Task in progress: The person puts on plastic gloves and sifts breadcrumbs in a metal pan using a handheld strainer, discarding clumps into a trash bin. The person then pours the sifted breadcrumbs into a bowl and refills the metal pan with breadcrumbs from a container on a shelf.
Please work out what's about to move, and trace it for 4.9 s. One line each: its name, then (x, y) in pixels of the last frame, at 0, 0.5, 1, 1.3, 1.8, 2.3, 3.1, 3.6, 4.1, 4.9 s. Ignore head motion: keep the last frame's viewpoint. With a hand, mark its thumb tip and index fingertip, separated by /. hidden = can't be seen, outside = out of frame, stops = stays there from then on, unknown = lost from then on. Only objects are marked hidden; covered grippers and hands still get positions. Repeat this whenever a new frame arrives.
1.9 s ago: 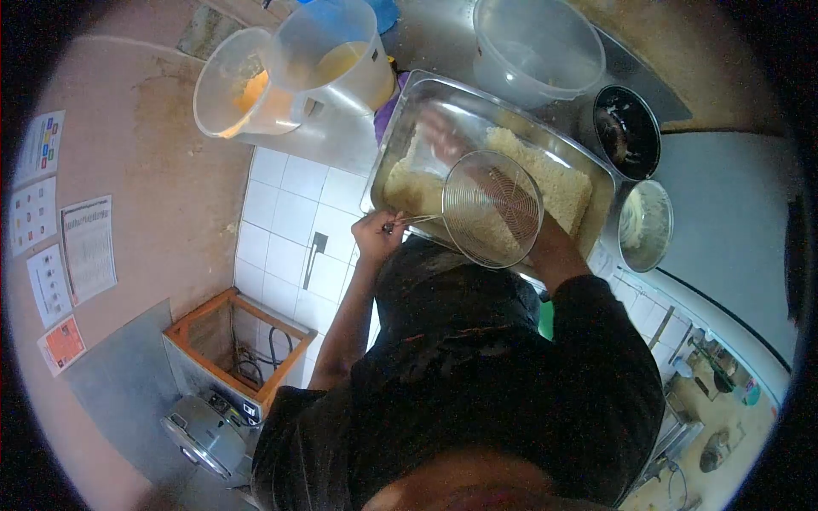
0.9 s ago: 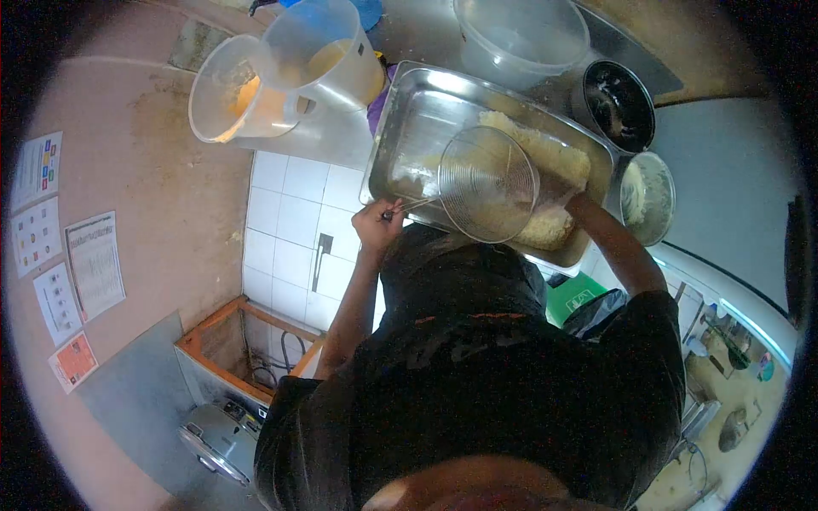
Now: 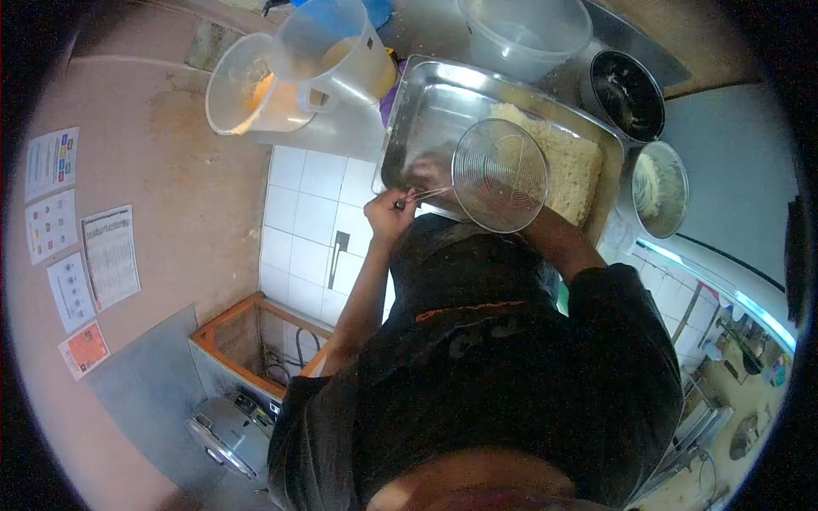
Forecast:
handheld wire mesh strainer: (498, 176) (496, 167) (454, 109) (456, 108) (451, 108) (453, 109) (464, 136) stops
left hand: (412, 192)/(407, 198) (413, 191)/(406, 197) (409, 182)/(399, 184) (408, 183)/(398, 185) (402, 186)/(391, 188) (402, 185)/(393, 192) (405, 200)/(387, 189) (409, 201)/(392, 185) (412, 202)/(396, 188) (415, 204)/(412, 199)
right hand: (421, 191)/(411, 184) (513, 211)/(505, 199) (495, 157)/(487, 141) (529, 132)/(529, 122) (509, 171)/(500, 149) (471, 184)/(456, 170) (541, 228)/(527, 214) (552, 192)/(543, 175) (459, 141)/(455, 122) (509, 191)/(500, 177)

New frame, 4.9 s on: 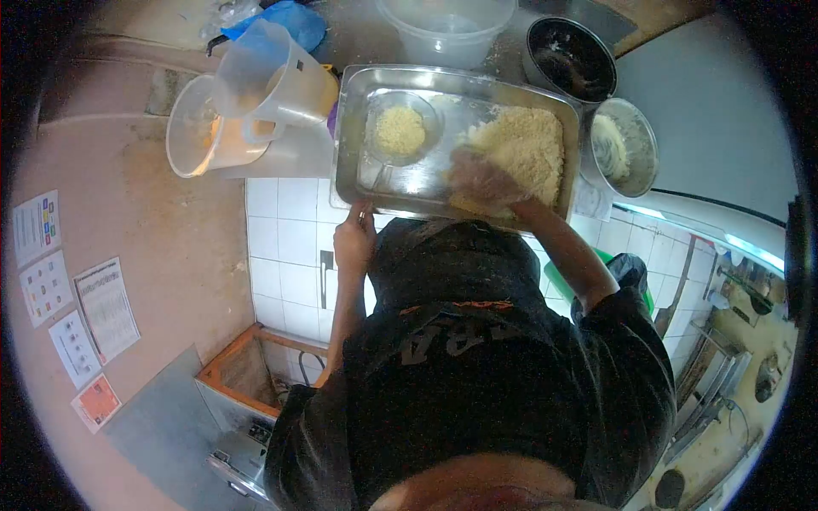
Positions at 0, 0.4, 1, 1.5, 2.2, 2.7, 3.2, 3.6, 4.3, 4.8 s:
left hand: (370, 212)/(368, 207) (376, 216)/(372, 208) (379, 216)/(376, 207) (375, 218)/(371, 200) (374, 217)/(373, 200) (378, 224)/(374, 205) stops
right hand: (465, 180)/(454, 168) (507, 212)/(491, 199) (504, 180)/(496, 164) (401, 147)/(390, 125) (535, 150)/(528, 130) (520, 150)/(527, 132) (396, 148)/(380, 129) (419, 137)/(414, 134) (509, 150)/(514, 120) (527, 134)/(532, 119)

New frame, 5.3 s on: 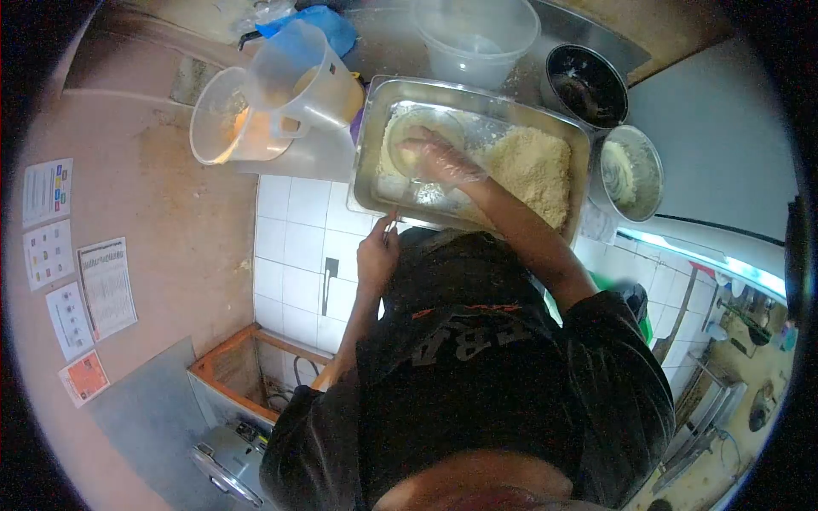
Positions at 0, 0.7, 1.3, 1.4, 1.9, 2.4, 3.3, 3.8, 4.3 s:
right hand: (418, 164)/(400, 145) (487, 138)/(487, 124) (539, 152)/(551, 137) (540, 150)/(553, 136) (426, 150)/(423, 137) (472, 119)/(471, 118) (488, 184)/(487, 173) (470, 217)/(475, 207) (498, 165)/(498, 155)

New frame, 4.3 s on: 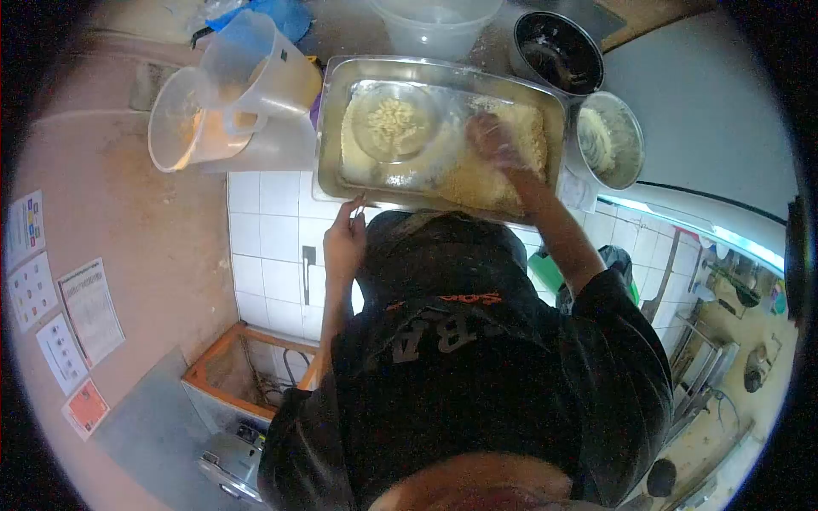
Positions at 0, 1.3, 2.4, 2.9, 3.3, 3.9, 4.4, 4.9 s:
handheld wire mesh strainer: (395, 124) (399, 132) (397, 128) (376, 119) (407, 124) (400, 128) (397, 131) (392, 133)
right hand: (468, 138)/(467, 127) (478, 190)/(474, 173) (404, 125)/(398, 114) (498, 184)/(512, 143) (510, 150)/(522, 137) (427, 134)/(426, 118) (390, 145)/(382, 141) (440, 98)/(439, 91)

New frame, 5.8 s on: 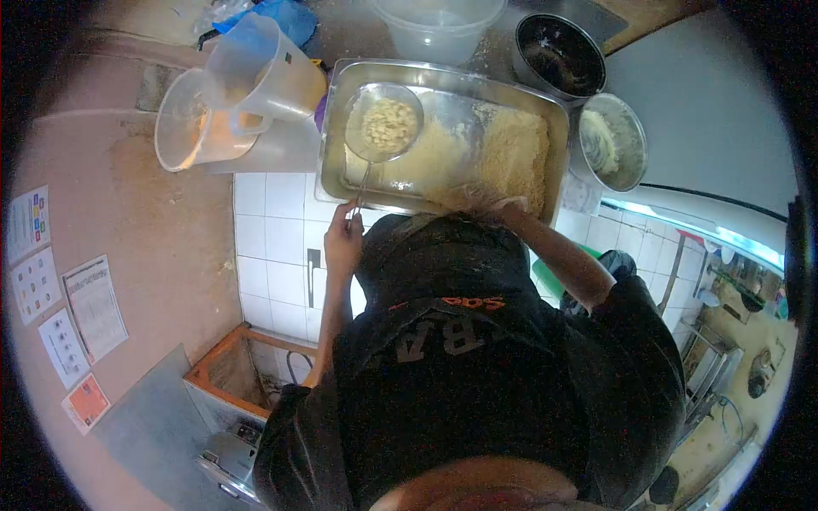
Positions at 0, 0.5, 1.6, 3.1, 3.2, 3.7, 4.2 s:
handheld wire mesh strainer: (383, 124) (381, 129) (396, 135) (404, 130) (419, 136) (414, 140) (408, 135)
right hand: (458, 208)/(452, 195) (463, 183)/(461, 171) (492, 180)/(506, 153) (505, 205)/(518, 188) (509, 195)/(517, 181) (483, 171)/(488, 143) (407, 144)/(395, 126)

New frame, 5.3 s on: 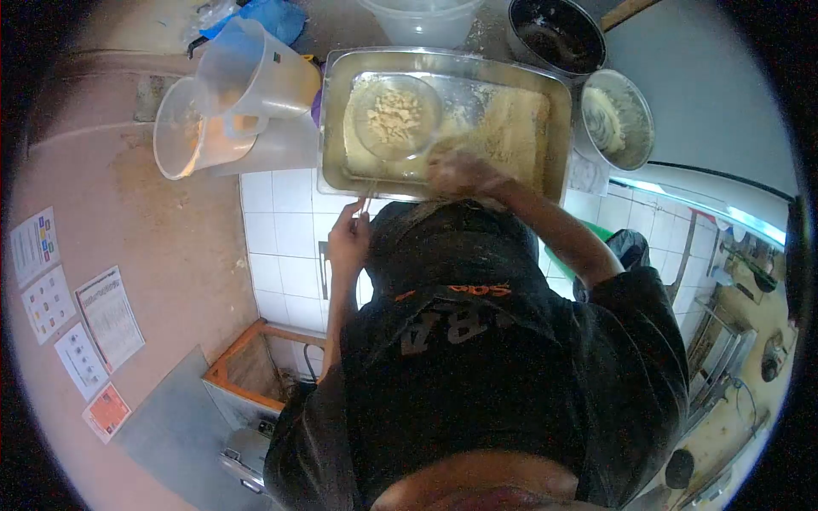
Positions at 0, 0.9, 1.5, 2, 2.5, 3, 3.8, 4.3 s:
handheld wire mesh strainer: (396, 119) (405, 127) (403, 120) (401, 118) (399, 129) (404, 134) (488, 146) (657, 265)
left hand: (364, 216)/(362, 203) (364, 219)/(361, 204) (373, 219)/(370, 205) (367, 213)/(366, 199) (354, 217)/(351, 203) (339, 212)/(341, 196) (447, 263)/(442, 242) (618, 281)/(619, 272)
right hand: (439, 181)/(434, 175) (510, 175)/(502, 161) (408, 137)/(403, 118) (490, 120)/(481, 112) (522, 156)/(521, 151) (550, 197)/(552, 192) (567, 324)/(564, 325) (576, 321)/(574, 322)

